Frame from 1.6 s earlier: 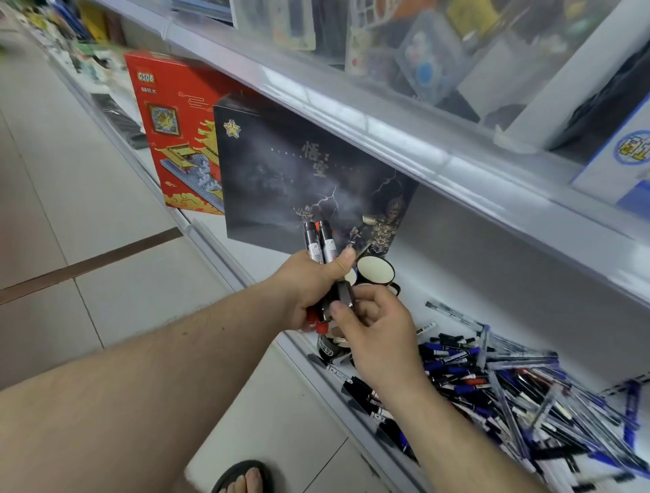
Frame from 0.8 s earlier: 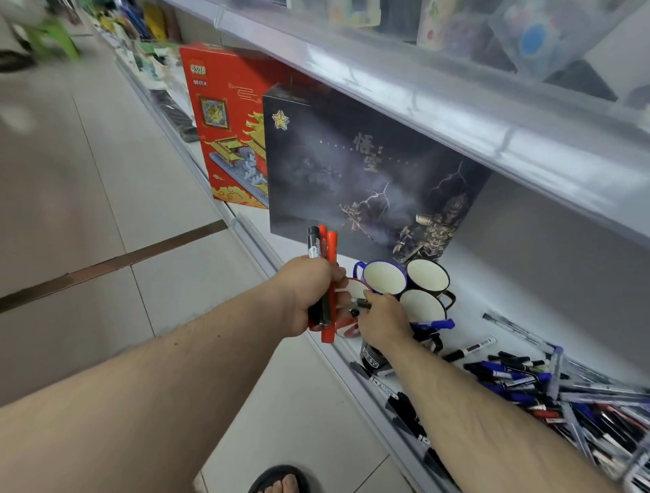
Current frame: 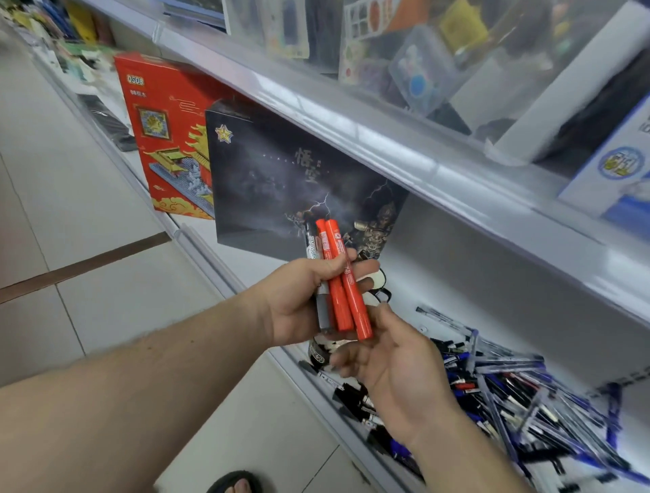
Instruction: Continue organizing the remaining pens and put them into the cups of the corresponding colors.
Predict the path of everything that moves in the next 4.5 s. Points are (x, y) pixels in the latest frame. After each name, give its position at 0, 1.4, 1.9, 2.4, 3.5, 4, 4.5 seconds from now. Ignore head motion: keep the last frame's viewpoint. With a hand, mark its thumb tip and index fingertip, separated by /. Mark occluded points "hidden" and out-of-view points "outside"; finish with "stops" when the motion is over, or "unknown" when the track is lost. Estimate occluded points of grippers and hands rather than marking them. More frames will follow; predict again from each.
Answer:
grey-capped marker: (319, 276) outside outside outside (371, 318) (336, 305) (312, 296)
bunch of red markers: (342, 278) outside hidden hidden hidden hidden hidden
left hand: (356, 258)/(361, 255) outside outside outside (321, 317)/(320, 326) (323, 286)/(329, 290) (429, 368)/(439, 365)
right hand: (373, 302)/(334, 317) outside outside outside (378, 326)/(380, 312) (314, 300)/(316, 301) (435, 391)/(433, 386)

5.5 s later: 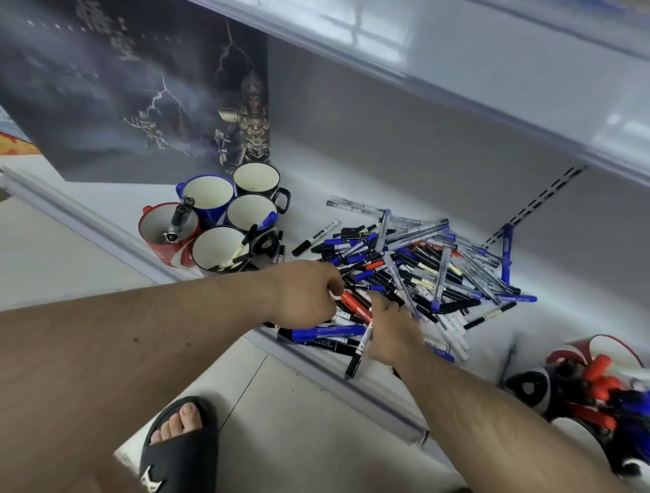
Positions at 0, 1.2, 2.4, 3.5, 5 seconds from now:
thick red marker: (356, 306) (488, 232) (531, 315) (453, 309) (479, 383)
white marker: hidden hidden (415, 369) (326, 310) (406, 409)
pair of slim black-capped white markers: hidden (473, 223) (540, 308) (441, 376) (514, 376)
pair of slim black-capped white markers: hidden hidden hidden (422, 303) (456, 375)
pair of thick black-capped whiteboard markers: hidden hidden (441, 346) (357, 282) hidden
left hand: (333, 298)/(345, 289) (348, 296)/(357, 286) (405, 396)/(397, 389) (388, 308)/(368, 315) (614, 482)/(475, 403)
right hand: (373, 352)/(375, 295) (448, 265)/(465, 250) (462, 291)/(460, 302) (382, 355)/(386, 353) (461, 312)/(489, 329)

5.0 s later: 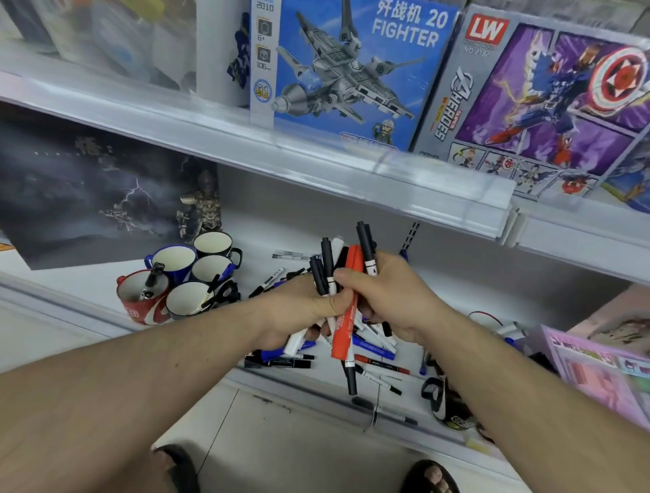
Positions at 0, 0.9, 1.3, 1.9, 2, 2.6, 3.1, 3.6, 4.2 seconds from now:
thick red marker: (347, 303) (569, 361) (529, 357) hidden hidden hidden hidden hidden hidden
white marker: (310, 310) (427, 330) (409, 333) (412, 334) (419, 333) (423, 316) (424, 328) (436, 337) (445, 344)
pair of slim black-capped white markers: (361, 295) (622, 332) (565, 337) (533, 350) (542, 337) (493, 329) (560, 337) (565, 383) hidden
pair of slim black-capped white markers: (327, 290) (451, 336) (427, 327) (428, 337) (435, 336) (446, 319) (448, 326) (454, 338) (464, 348)
pair of thick black-capped whiteboard markers: hidden (462, 295) (438, 296) (443, 303) (452, 302) (457, 280) (459, 291) (466, 304) (476, 311)
left hand: (368, 296)/(347, 313) (468, 331)/(456, 326) (446, 328)/(434, 325) (450, 334)/(437, 334) (456, 335)/(448, 334) (473, 316)/(471, 311) (474, 326)/(455, 317) (483, 336)/(463, 327) (489, 346)/(477, 332)
right hand: (333, 272)/(346, 276) (600, 334)/(594, 323) (556, 339)/(553, 334) (524, 355)/(525, 360) (521, 336)/(528, 349) (450, 308)/(455, 330) (535, 320)/(557, 345) (532, 390)/(535, 395) (525, 410)/(520, 414)

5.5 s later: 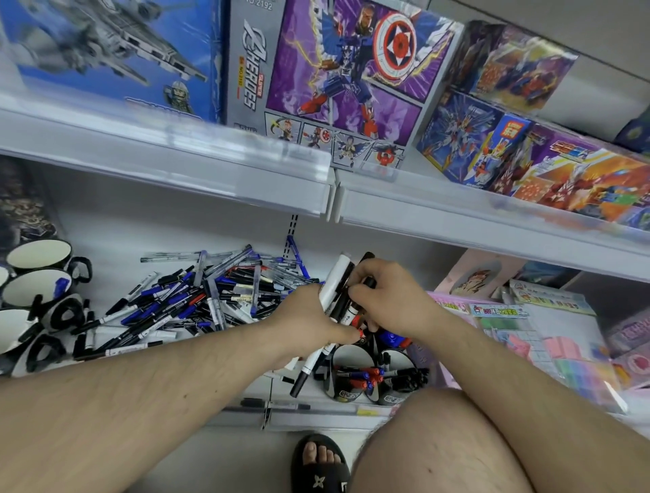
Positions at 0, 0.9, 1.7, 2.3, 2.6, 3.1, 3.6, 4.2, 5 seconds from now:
white marker: (325, 300) (301, 309) (300, 318) (303, 323) (306, 327) (282, 313) (284, 318) (288, 315) (315, 310)
pair of slim black-capped white markers: (327, 341) (429, 317) (414, 352) (406, 373) stops
pair of thick black-capped whiteboard markers: hidden (329, 288) (327, 300) (334, 308) (331, 323) (356, 298) (379, 304) hidden hidden
left hand: (359, 336)/(350, 311) (339, 303)/(340, 304) (332, 313)/(339, 311) (331, 327)/(335, 324) (336, 331)/(340, 331) (310, 311)/(316, 308) (305, 318)/(311, 319) (305, 318)/(313, 320) (307, 325)/(308, 325)
right hand: (352, 286)/(349, 289) (460, 313)/(455, 304) (391, 366)/(394, 353) (394, 282)/(386, 284) (354, 285)/(339, 282) (385, 280)/(379, 276) (397, 295)/(394, 290) (350, 313)/(356, 300) (320, 298)/(318, 299)

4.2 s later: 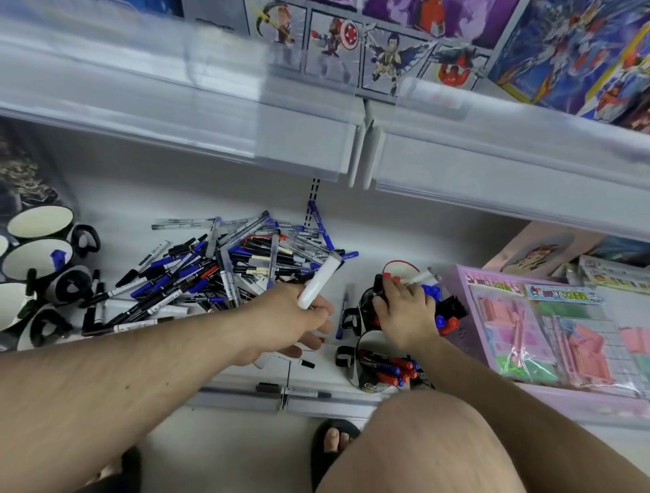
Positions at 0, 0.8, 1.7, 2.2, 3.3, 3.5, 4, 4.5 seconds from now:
white marker: (303, 303) (336, 299) hidden hidden (405, 271) stops
slim black-capped white marker: (282, 353) (282, 353) (282, 353) (282, 353) (282, 353) (276, 363) (279, 354) (267, 294)
slim red and black marker: hidden hidden (296, 341) (296, 341) (296, 341) (296, 341) (290, 340) (296, 285)
left hand: (324, 308)/(333, 310) (326, 316)/(328, 316) (310, 336)/(312, 314) (257, 309)/(266, 292) (218, 330)/(229, 315) (220, 335)/(233, 320) (213, 330)/(226, 322) (203, 330)/(215, 314)
right hand: (379, 295)/(388, 279) (342, 285)/(339, 286) (406, 278)/(410, 266) (323, 274)/(332, 264) (274, 392)/(275, 335) (272, 378)/(269, 337) (283, 368)/(282, 338) (252, 302)/(257, 304)

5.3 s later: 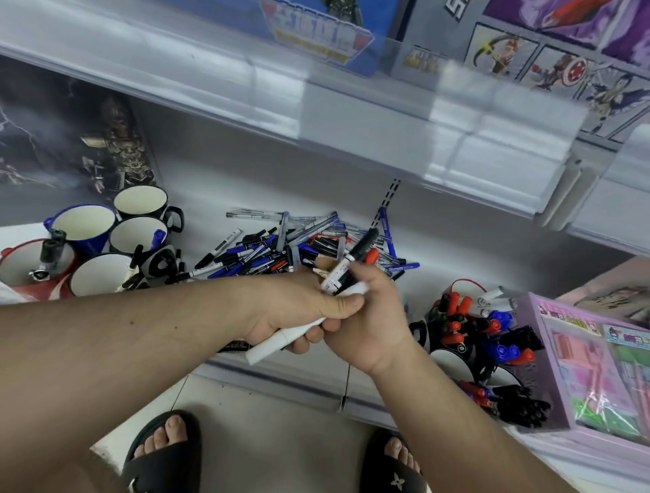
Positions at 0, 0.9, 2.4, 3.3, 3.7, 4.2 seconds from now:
white marker: (307, 324) (261, 311) (239, 302) (273, 325) (225, 327) (159, 309)
slim black-capped white marker: (340, 270) (287, 259) (267, 249) (296, 253) (232, 245) (148, 220)
slim red and black marker: (361, 268) hidden hidden (323, 236) (263, 223) (193, 193)
thick black marker: hidden hidden (348, 330) (296, 338) (246, 320) (185, 299)
pair of clear pens with blue caps: hidden hidden (330, 272) (340, 290) (318, 322) (245, 320)
left hand: (370, 304)/(343, 313) (304, 298)/(288, 295) (280, 283)/(265, 279) (320, 326)/(320, 320) (286, 309)/(283, 319) (226, 279)/(229, 275)
right hand: (340, 261)/(312, 269) (363, 300)/(368, 286) (333, 288)/(338, 278) (307, 258)/(293, 270) (293, 327)/(265, 333) (237, 371)/(215, 362)

